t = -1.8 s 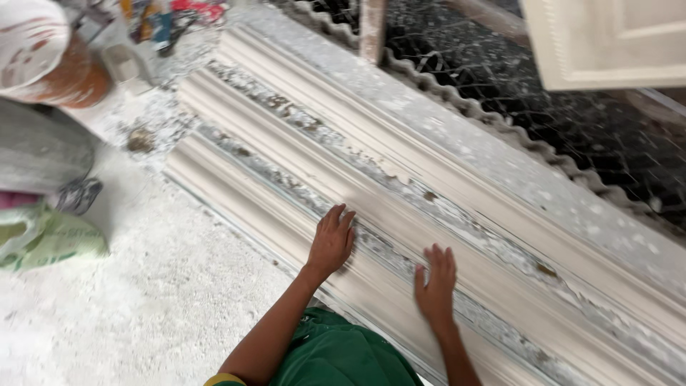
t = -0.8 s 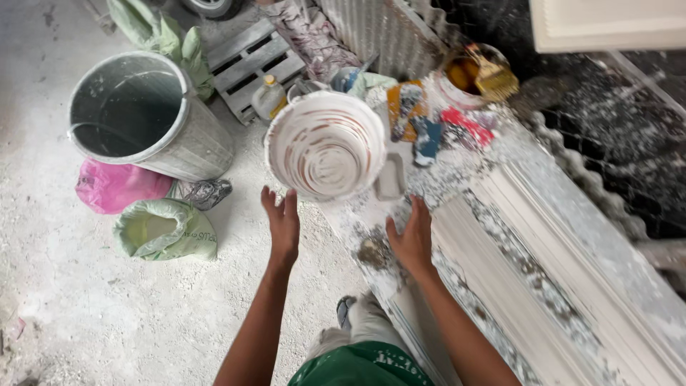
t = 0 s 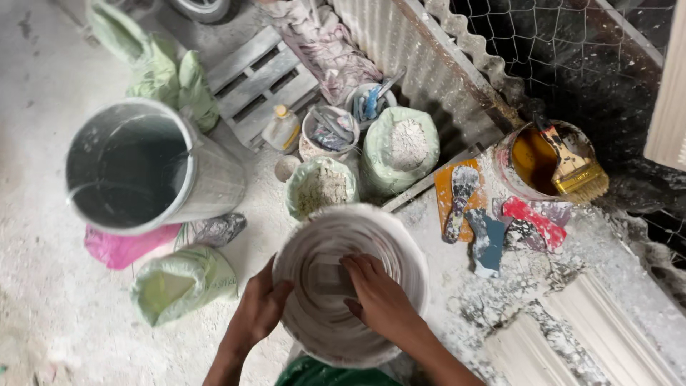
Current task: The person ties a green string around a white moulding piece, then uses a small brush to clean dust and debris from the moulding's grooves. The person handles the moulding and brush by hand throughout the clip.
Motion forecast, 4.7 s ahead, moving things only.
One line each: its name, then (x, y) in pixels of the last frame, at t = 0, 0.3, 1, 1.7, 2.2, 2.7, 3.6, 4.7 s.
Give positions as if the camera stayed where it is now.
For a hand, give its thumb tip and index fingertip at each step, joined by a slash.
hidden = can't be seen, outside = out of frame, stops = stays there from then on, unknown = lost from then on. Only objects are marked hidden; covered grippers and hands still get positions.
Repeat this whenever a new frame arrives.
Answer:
white plaster-stained bucket: (349, 284) (390, 143) (413, 144) stops
small rectangular plastic container: (334, 278) (375, 152) (413, 148) stops
narrow putty knife with patterned handle: (460, 202) (460, 202) (451, 213) (371, 241) (367, 246) outside outside outside
black-handled scraper: (522, 236) (522, 236) (522, 236) (511, 252) (497, 258) stops
left hand: (290, 277)/(289, 248) (355, 150)/(349, 128) (401, 208)/(405, 210) (368, 268)/(366, 250) (373, 268)/(379, 255) outside outside outside
right hand: (352, 306)/(346, 259) (437, 273)/(454, 256) (434, 240)/(453, 229) (471, 263)/(486, 250) (493, 358)/(494, 343) outside outside outside

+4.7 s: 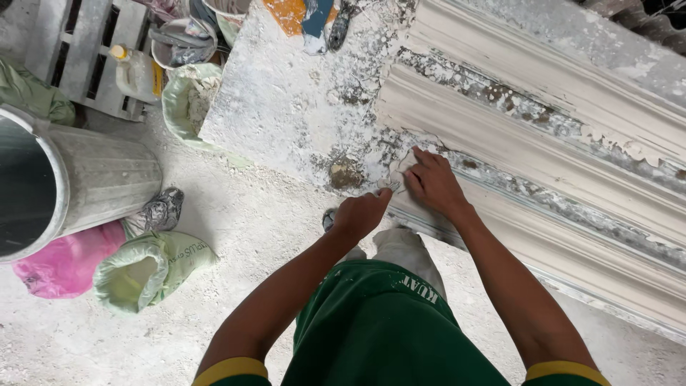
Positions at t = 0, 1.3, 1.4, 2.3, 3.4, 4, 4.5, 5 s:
narrow putty knife with patterned handle: (390, 188) (382, 183) (381, 182) (391, 159) (374, 123) (379, 115) (387, 104) (362, 116)
left hand: (378, 205)/(378, 195) (376, 207)/(372, 193) (378, 208)/(376, 193) (378, 180)/(378, 165) (369, 137)/(365, 127) (369, 132)/(369, 122) (377, 127)/(376, 119) (361, 133)/(355, 119)
right hand: (407, 175)/(409, 174) (401, 183)/(403, 181) (405, 183)/(408, 185) (410, 182)/(416, 184) (390, 111)/(396, 77) (391, 109)/(396, 70) (395, 112)/(392, 72) (374, 79)/(382, 84)

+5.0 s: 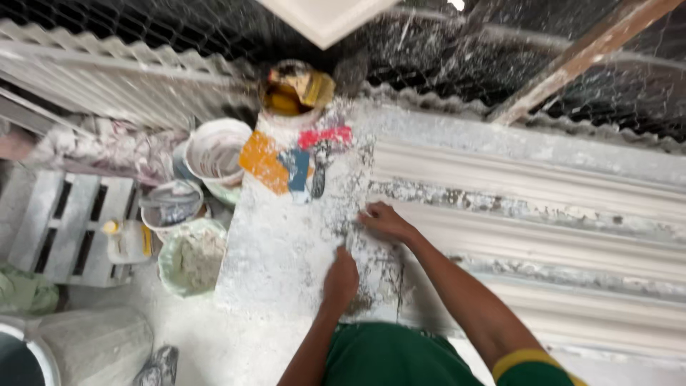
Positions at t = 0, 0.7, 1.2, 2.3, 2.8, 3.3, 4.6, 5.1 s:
narrow putty knife with patterned handle: (347, 242) (366, 229) (363, 228) (358, 223) (339, 236) (425, 233) (404, 222) (431, 228)
left hand: (351, 258)/(342, 246) (359, 247)/(357, 240) (354, 246)/(353, 236) (347, 244)/(349, 229) (354, 215)/(347, 216) (408, 237)/(401, 222) (388, 232)/(387, 220) (410, 223)/(424, 221)
right hand: (352, 217)/(359, 217) (373, 199)/(377, 214) (375, 210)/(382, 211) (378, 219)/(381, 221) (381, 220)/(385, 222) (437, 248)/(429, 229) (496, 278)/(508, 258) (506, 277)/(528, 262)

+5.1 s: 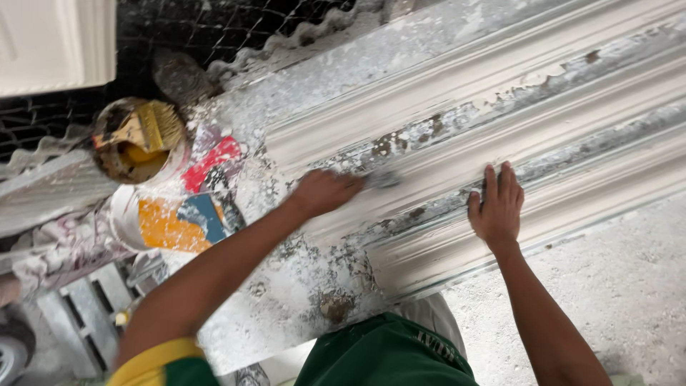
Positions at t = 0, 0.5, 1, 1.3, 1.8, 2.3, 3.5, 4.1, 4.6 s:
narrow putty knife with patterned handle: (371, 181) (434, 152) outside (673, 52) outside outside outside outside outside
left hand: (346, 189)/(361, 178) (415, 154)/(422, 146) (681, 51)/(675, 52) (654, 50)/(655, 44) outside outside outside outside outside
right hand: (473, 189)/(490, 160) (466, 192)/(485, 166) (626, 145)/(642, 118) outside outside outside outside outside outside

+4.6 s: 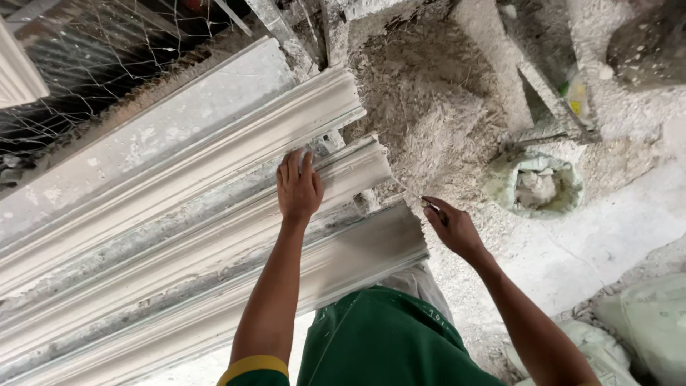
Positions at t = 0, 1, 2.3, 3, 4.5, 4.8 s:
narrow putty knife with patterned handle: (422, 200) (407, 151) (350, 179) (385, 150) (380, 71) (395, 121)
left hand: (314, 166)/(310, 147) (316, 166)/(313, 149) (338, 206)/(343, 185) (376, 177)/(377, 152) (301, 95)/(285, 76) (299, 96)/(285, 75)
right hand: (427, 210)/(427, 197) (413, 167)/(413, 156) (372, 121)/(374, 126) (421, 118)/(432, 109) (381, 77)/(380, 79) (399, 138)/(396, 124)

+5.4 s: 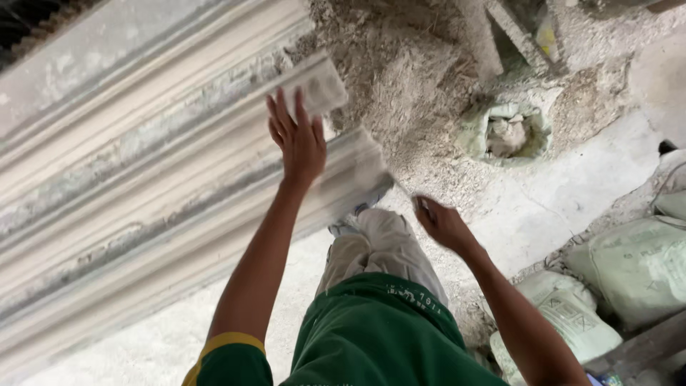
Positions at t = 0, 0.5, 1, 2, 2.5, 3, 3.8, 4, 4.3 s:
narrow putty knife with patterned handle: (411, 196) (422, 181) (422, 180) (402, 140) (418, 124) (169, 347) outside outside outside
left hand: (316, 102)/(293, 70) (310, 156)/(294, 133) (301, 158)/(288, 133) (301, 163)/(285, 136) (292, 153)/(278, 133) (154, 359)/(173, 339) outside outside outside
right hand: (415, 208)/(413, 192) (420, 188)/(418, 171) (417, 182)/(412, 168) (401, 143)/(394, 136) (394, 130)/(408, 141) (175, 341)/(195, 337) outside outside outside

